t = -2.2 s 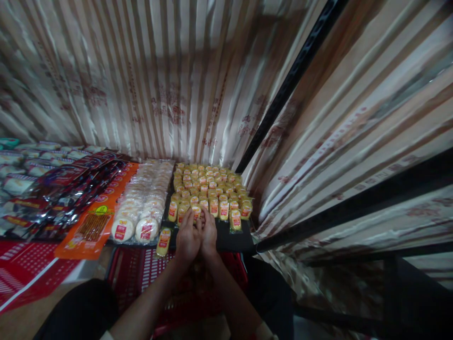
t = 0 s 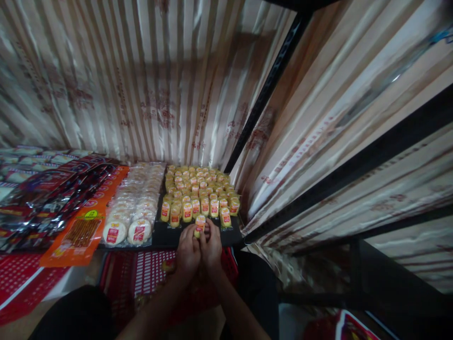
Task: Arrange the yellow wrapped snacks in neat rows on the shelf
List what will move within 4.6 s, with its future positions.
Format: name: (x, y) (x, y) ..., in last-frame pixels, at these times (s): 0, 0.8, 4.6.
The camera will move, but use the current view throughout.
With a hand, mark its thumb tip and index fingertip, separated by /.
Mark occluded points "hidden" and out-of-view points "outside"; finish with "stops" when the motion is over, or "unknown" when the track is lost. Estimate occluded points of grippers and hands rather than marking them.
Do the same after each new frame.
yellow wrapped snack: (200, 226) (206, 212) (206, 210)
left hand: (193, 237)/(197, 227) (205, 225)/(206, 217) unknown
right hand: (204, 231)/(205, 220) (211, 224)/(210, 212) (185, 275)/(178, 269)

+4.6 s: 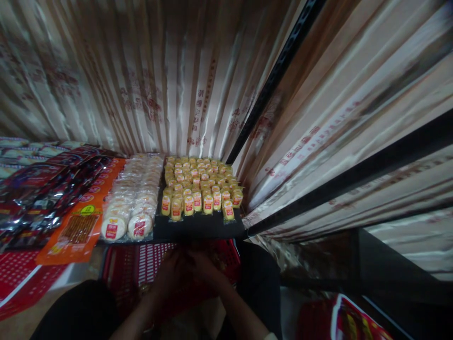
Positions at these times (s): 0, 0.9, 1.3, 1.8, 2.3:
yellow wrapped snack: hidden (200, 232) (209, 218) (210, 212) (210, 213)
right hand: (188, 267)/(181, 261) (201, 240)/(197, 229) (211, 219)/(211, 212) (215, 215)/(216, 204) (239, 200)/(244, 193)

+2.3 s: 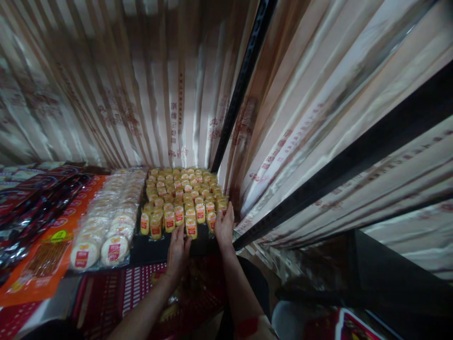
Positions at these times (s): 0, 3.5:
left hand: (187, 236)/(187, 223) (193, 232)/(193, 215)
right hand: (221, 211)/(228, 202) (219, 187)/(219, 182)

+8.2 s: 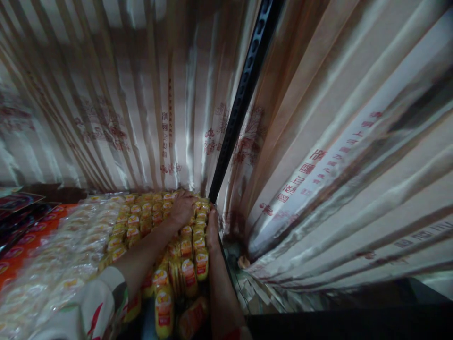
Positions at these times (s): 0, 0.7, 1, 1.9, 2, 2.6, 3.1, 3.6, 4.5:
left hand: (195, 205)/(199, 203) (194, 203)/(193, 192) (193, 204)/(195, 197) (192, 204)/(195, 197) (192, 204)/(195, 197) (193, 202)/(195, 194) (206, 207)/(206, 200) (203, 205)/(203, 199) (198, 208)/(199, 211)

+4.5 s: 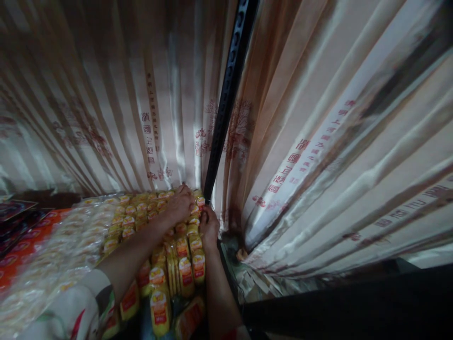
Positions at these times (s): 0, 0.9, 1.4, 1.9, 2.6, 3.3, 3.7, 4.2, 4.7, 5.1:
left hand: (192, 204)/(193, 207) (196, 203)/(199, 203) (199, 204)/(200, 207) (193, 217)/(191, 219) (200, 208)/(200, 209) (184, 210)/(186, 213) (190, 223)/(191, 219) (185, 213)/(186, 217) (187, 207)/(189, 211) (191, 205)/(192, 207)

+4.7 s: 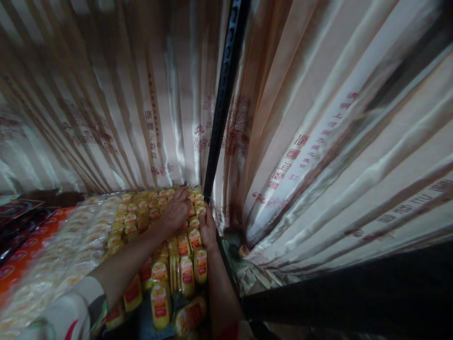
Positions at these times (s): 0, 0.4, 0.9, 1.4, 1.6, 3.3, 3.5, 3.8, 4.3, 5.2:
left hand: (187, 204)/(189, 208) (191, 202)/(192, 204) (186, 202)/(188, 202) (181, 218)/(184, 221) (182, 219)/(182, 221) (182, 212)/(181, 211) (183, 219)/(184, 220) (188, 226)/(189, 223) (186, 224)/(191, 222) (184, 223)/(189, 222)

